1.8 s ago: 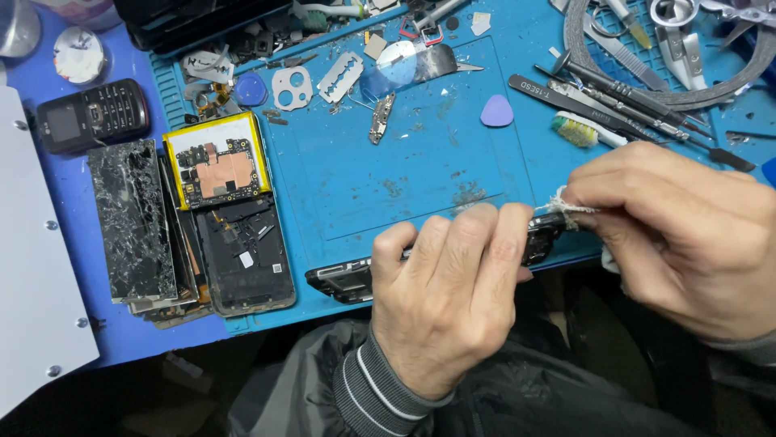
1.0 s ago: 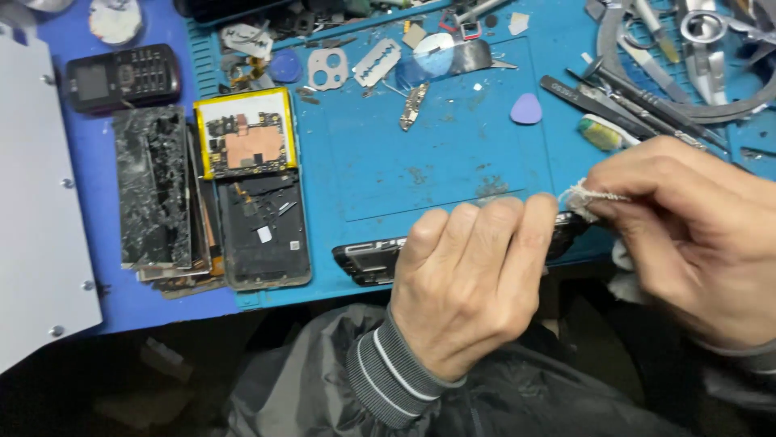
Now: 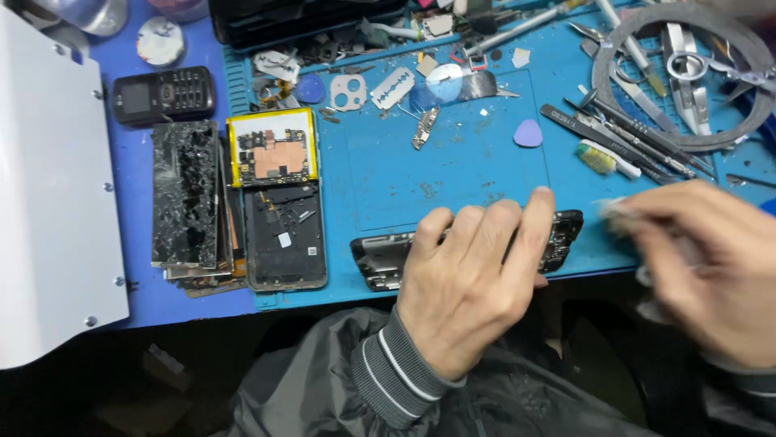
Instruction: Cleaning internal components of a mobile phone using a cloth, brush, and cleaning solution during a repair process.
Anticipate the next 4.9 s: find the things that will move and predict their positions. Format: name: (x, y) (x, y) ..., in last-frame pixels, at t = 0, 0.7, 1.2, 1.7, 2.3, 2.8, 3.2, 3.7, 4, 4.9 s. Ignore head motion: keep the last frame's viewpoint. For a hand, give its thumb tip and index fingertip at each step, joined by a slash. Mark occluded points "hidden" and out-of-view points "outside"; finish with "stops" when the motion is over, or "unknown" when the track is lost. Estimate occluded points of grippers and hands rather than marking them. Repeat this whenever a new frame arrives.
phone mid-frame chassis: (467, 250) (474, 245) (474, 245) (474, 245) (451, 240) (311, 161) (282, 168) (303, 177) stops
dirty white cloth: (661, 255) (770, 110) (746, 70) stops
small charging port circuit board: (424, 127) hidden hidden (502, 195) (373, 367) (405, 392) (411, 352) (449, 288) (452, 254) (489, 257)
metal scalpel: (616, 138) (616, 138) (616, 138) (616, 138) hidden hidden hidden hidden hidden (650, 168)
left hand: (524, 228)/(541, 181) (404, 152)/(399, 166) (484, 228)/(495, 205) (474, 208)/(480, 190) (380, 365)/(366, 361) (401, 389)/(397, 386) (402, 360)/(402, 349) (440, 304)/(445, 284) (441, 269)/(445, 249) (470, 273)/(478, 248)
right hand: (637, 233)/(620, 205) (733, 137)/(758, 94) (531, 251)/(540, 174) (497, 231)/(517, 174) (473, 287)/(442, 202) (340, 209)/(288, 121) (304, 208)/(269, 147) (626, 191)/(643, 151) (629, 182)/(631, 150) (721, 200)/(730, 183)

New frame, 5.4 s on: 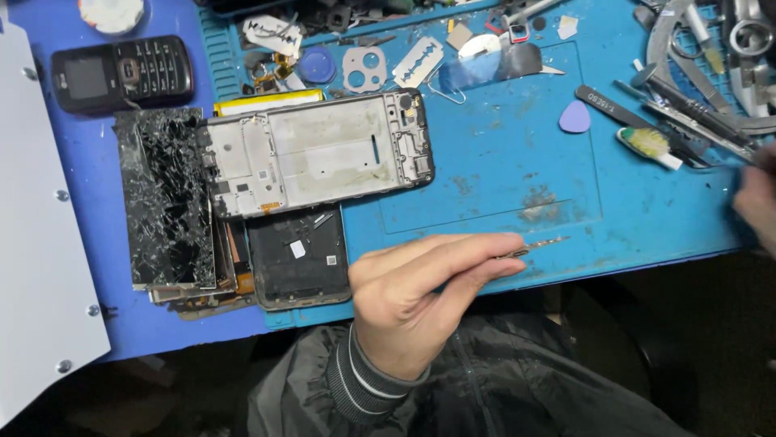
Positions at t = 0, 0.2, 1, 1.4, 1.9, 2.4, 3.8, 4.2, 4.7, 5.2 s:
small charging port circuit board: (531, 248) (528, 246) (504, 226) (498, 228) (498, 233) (500, 239) (500, 232) (498, 235) stops
metal scalpel: (647, 181) (630, 200) (584, 255) (573, 245) (570, 245) (572, 254) (565, 253) (575, 259) (581, 258) (567, 261)
left hand: (513, 265)/(513, 238) (507, 266)/(504, 238) (487, 250)/(488, 221) (485, 243)/(485, 221) (490, 246)/(485, 228) (493, 247)/(489, 233) (489, 245)/(482, 226) (489, 242)/(484, 226) (490, 246)/(487, 229) (491, 250)/(491, 225)

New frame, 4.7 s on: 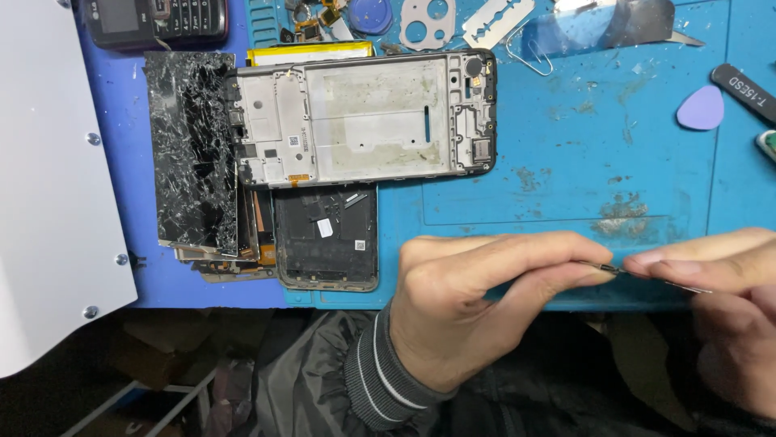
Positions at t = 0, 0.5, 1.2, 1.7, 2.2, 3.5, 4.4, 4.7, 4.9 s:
small charging port circuit board: (603, 267) (605, 268) (590, 270) (577, 284) (571, 285) (591, 247) (578, 260) (585, 254) (588, 251)
metal scalpel: (685, 286) (665, 287) (667, 276) (685, 286) (680, 295) (696, 291) (703, 274) (691, 276) (694, 276)
left hand: (588, 273)/(595, 256) (588, 278)/(601, 251) (560, 260)/(610, 229) (571, 261)/(619, 239) (574, 248)/(613, 145) (564, 260)/(562, 253) (601, 284)/(594, 257) (596, 274)/(587, 244) (591, 270)/(603, 244)
right hand: (719, 278)/(679, 270) (676, 276)/(657, 269) (681, 286)/(747, 258) (694, 277)/(738, 252) (690, 276)/(734, 263) (666, 299)/(719, 276) (706, 264)/(749, 245) (698, 267)/(755, 236) (711, 259)/(758, 236)

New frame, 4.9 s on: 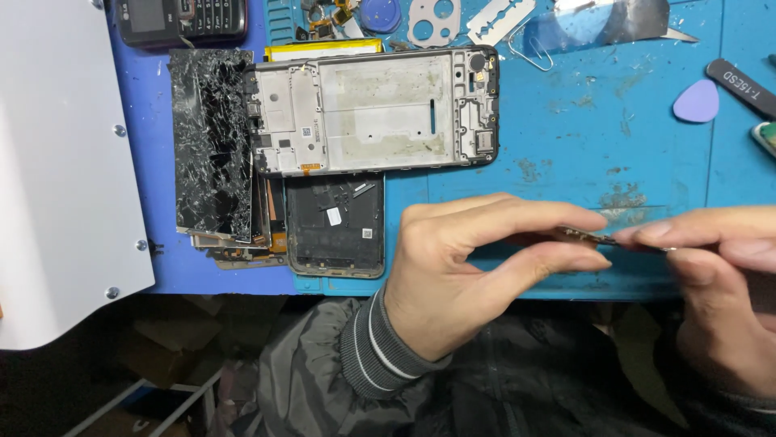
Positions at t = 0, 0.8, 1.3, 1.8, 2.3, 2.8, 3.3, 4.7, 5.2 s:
small charging port circuit board: (580, 235) (588, 232) (585, 251) (543, 204) (561, 184) (586, 194) (588, 191) (557, 160) (600, 180)
metal scalpel: (673, 249) (674, 259) (614, 294) outside (651, 245) stops
short white toothbrush with yellow-green bristles: (765, 138) (765, 138) (765, 138) (765, 138) (765, 138) outside (617, 193) (601, 224) (628, 187)
left hand: (583, 254)/(594, 228) (576, 237)/(599, 188) (575, 245)/(610, 220) (529, 202)/(549, 159) (553, 193)/(549, 138) (585, 221)/(574, 164) (577, 217)/(576, 174) (571, 193)/(559, 142) (604, 219)/(595, 170)
right hand: (702, 253)/(746, 229) (695, 279)/(722, 254) (679, 297)/(628, 280) (705, 224)/(725, 159) outside outside (635, 228)/(651, 218) (648, 250)/(665, 248) (653, 216)/(680, 228)

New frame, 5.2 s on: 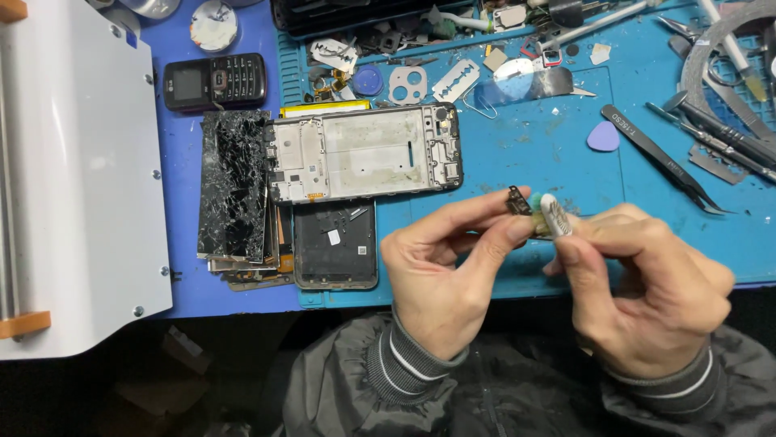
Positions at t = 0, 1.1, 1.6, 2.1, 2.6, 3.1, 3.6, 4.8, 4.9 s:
small charging port circuit board: (519, 204) (524, 197) (510, 189) (506, 190) (525, 195) (509, 195) (512, 187) (531, 206) (532, 209)
short white toothbrush with yellow-green bristles: (552, 215) (548, 202) (538, 203) (539, 213) (549, 196) (538, 215) (544, 203) (683, 192) (667, 198)
left hand: (527, 232)/(515, 197) (526, 225)/(515, 189) (511, 216)/(497, 177) (517, 219)/(507, 181) (523, 223)/(513, 185) (515, 225)/(502, 187) (525, 222)/(512, 184) (529, 232)/(519, 172) (532, 231)/(518, 167)
right hand: (564, 229)/(582, 235) (555, 225)/(573, 228) (545, 228)/(560, 233) (551, 224)/(569, 228) (556, 226)/(576, 235) (550, 235)/(567, 241) (552, 224)/(576, 229) (569, 265)/(610, 221) (555, 251)/(593, 223)

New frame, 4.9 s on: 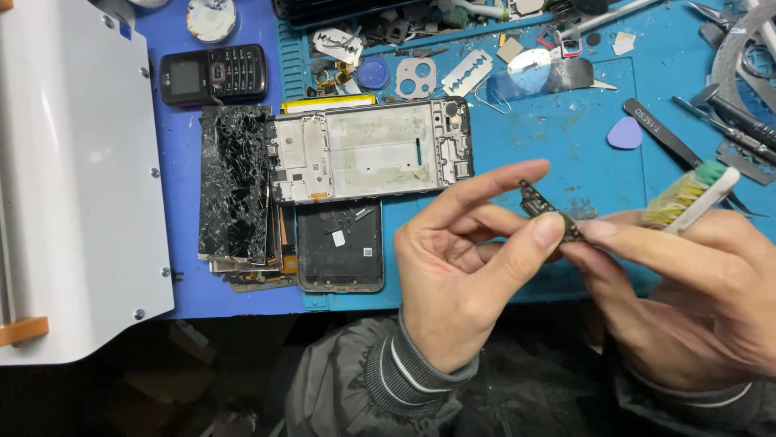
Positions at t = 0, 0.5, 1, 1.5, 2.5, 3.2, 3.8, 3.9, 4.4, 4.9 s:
small charging port circuit board: (548, 211) (573, 201) (552, 197) (569, 209) (568, 204) (558, 214) (515, 189) (516, 193) (537, 216) hidden
short white toothbrush with yellow-green bristles: (692, 198) (668, 194) (634, 224) (567, 240) (594, 211) (700, 122) (604, 225) (600, 204) (664, 184) (668, 174)
left hand: (549, 237)/(535, 167) (561, 248)/(559, 207) (552, 237)/(547, 196) (559, 263)/(560, 213) (562, 255)/(558, 211) (552, 254)/(549, 209) (512, 208)/(524, 177) (514, 212)/(518, 180) (531, 246)/(535, 173) (498, 228)/(480, 212)
right hand: (571, 254)/(613, 227) (587, 235)/(598, 233) (632, 252)/(637, 233) (614, 231)/(598, 212) (641, 202)/(621, 181) (733, 138)/(710, 115) (638, 230)/(655, 201) (629, 233)/(665, 199) (675, 213)/(707, 179) (692, 212)/(735, 176)

